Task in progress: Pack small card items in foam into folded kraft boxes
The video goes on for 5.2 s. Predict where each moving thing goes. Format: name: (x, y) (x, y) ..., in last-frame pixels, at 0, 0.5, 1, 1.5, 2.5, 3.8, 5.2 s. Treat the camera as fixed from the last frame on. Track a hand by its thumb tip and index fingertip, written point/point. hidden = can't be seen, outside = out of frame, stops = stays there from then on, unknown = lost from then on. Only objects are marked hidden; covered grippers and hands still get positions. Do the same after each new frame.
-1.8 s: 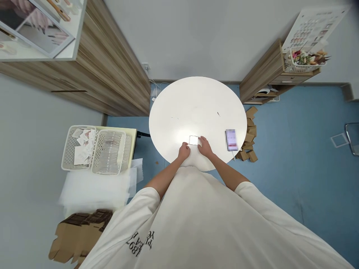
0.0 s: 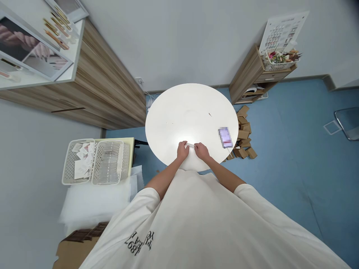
clear hinged plastic case: (190, 146) (191, 145) (191, 144) (191, 145) (188, 139) stops
left hand: (188, 146)/(188, 142) (187, 145)/(188, 143) (188, 144)/(187, 142) (185, 153)/(185, 148) (165, 150)/(165, 146) (85, 163)/(84, 158) (65, 153)/(64, 150)
right hand: (196, 146)/(194, 146) (196, 144)/(193, 145) (195, 144)/(192, 145) (198, 148)/(196, 145) (178, 144)/(175, 143) (98, 159)/(96, 159) (98, 156)/(97, 156)

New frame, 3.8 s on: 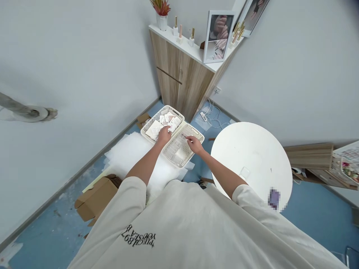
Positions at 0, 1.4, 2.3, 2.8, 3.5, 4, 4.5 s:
small card of press-on nails: hidden (170, 113) (254, 168) (264, 186) (257, 184) stops
left hand: (170, 132)/(171, 127) (168, 115)/(169, 112) (240, 160)/(241, 159) (242, 176)/(242, 173) (242, 182)/(239, 177) (243, 174)/(241, 167) (244, 175)/(245, 170)
right hand: (189, 140)/(185, 138) (190, 138)/(187, 136) (249, 168)/(247, 168) (254, 185)/(252, 186) (248, 186)/(246, 184) (252, 180)/(251, 174) (253, 182)/(253, 174)

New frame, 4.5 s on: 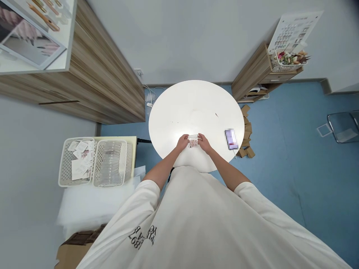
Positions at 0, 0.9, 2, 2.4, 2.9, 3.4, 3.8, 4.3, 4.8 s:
clear hinged plastic case: (193, 141) (192, 144) (168, 141) stops
small card of press-on nails: (193, 143) (192, 144) (168, 142) stops
left hand: (188, 142)/(189, 136) (190, 161)/(193, 151) (164, 159)/(168, 148) (165, 164)/(167, 153) (174, 181)/(174, 171) (159, 201)/(158, 190) (128, 216)/(128, 206) (121, 217)/(122, 208) (117, 218)/(118, 208)
right hand: (198, 142)/(198, 134) (199, 157)/(195, 148) (174, 156)/(172, 144) (176, 163)/(176, 151) (186, 178)/(184, 169) (174, 194)/(171, 186) (149, 207)/(147, 200) (134, 212)/(135, 204) (132, 210)/(133, 203)

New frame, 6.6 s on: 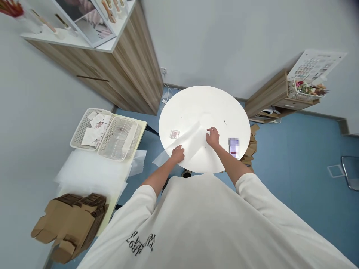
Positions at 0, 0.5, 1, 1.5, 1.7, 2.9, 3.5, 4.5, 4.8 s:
clear hinged plastic case: (175, 134) (175, 134) (175, 134) (175, 134) (175, 134) (198, 140) (198, 140) hidden hidden
small card of press-on nails: (175, 134) (175, 134) (175, 134) (175, 134) (175, 134) (199, 140) (198, 140) hidden hidden
white foam sheet: (187, 143) (195, 140) (197, 139) (199, 134) (196, 135) (198, 134) stops
left hand: (182, 154)/(184, 152) (191, 147)/(191, 141) (189, 149)/(191, 144) (188, 151)/(193, 146) (188, 149)/(193, 144) (195, 143)/(200, 138) (195, 149)/(198, 140) (193, 145)/(199, 141) (194, 143)/(200, 139)
right hand: (208, 135)/(207, 131) (198, 153)/(195, 147) (204, 144)/(203, 135) (205, 141)/(207, 132) (200, 152)/(199, 146) (199, 156)/(198, 152) (201, 151)/(199, 150) (206, 140)/(205, 142) (207, 141)/(209, 135)

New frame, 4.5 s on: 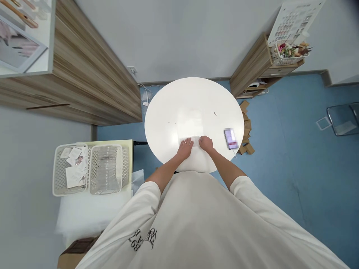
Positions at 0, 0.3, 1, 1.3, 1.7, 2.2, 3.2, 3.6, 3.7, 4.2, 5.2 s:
white foam sheet: (191, 133) (191, 133) (189, 138) (189, 135) (188, 132) (187, 132) (189, 135) (189, 137) (189, 137) (189, 138) (184, 139)
left hand: (189, 150)/(194, 143) (189, 147)/(193, 140) (188, 159)/(191, 151) (188, 152)/(190, 150) (189, 148)/(190, 141) (187, 152)/(189, 142) (187, 152)/(190, 142) (188, 153)/(190, 141) (188, 154)/(191, 142) (186, 158)/(192, 150) (183, 158)/(188, 151)
right hand: (200, 140)/(200, 141) (202, 141)/(202, 134) (196, 158)/(193, 154) (195, 152)/(193, 150) (194, 143)/(192, 141) (193, 150)/(191, 143) (194, 147)/(194, 141) (200, 148)/(202, 142) (200, 148)/(204, 144) (198, 147)/(203, 145) (193, 150)/(191, 145)

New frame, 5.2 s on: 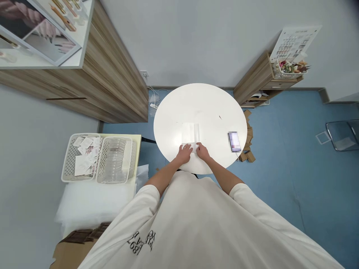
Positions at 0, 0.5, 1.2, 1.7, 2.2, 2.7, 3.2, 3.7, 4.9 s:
left hand: (188, 156)/(193, 149) (185, 150)/(180, 146) (189, 148)/(184, 145) (193, 147)/(194, 146) (192, 153)/(196, 145) (193, 157)/(196, 149) (193, 154)/(195, 150) (192, 151)/(192, 141) (192, 150)/(189, 141)
right hand: (198, 149)/(196, 144) (196, 150)/(195, 144) (196, 150)/(195, 144) (198, 150)/(197, 144) (201, 155)/(196, 149) (200, 157)/(196, 153) (198, 153)/(196, 150) (198, 144)/(197, 141) (197, 143)/(197, 138)

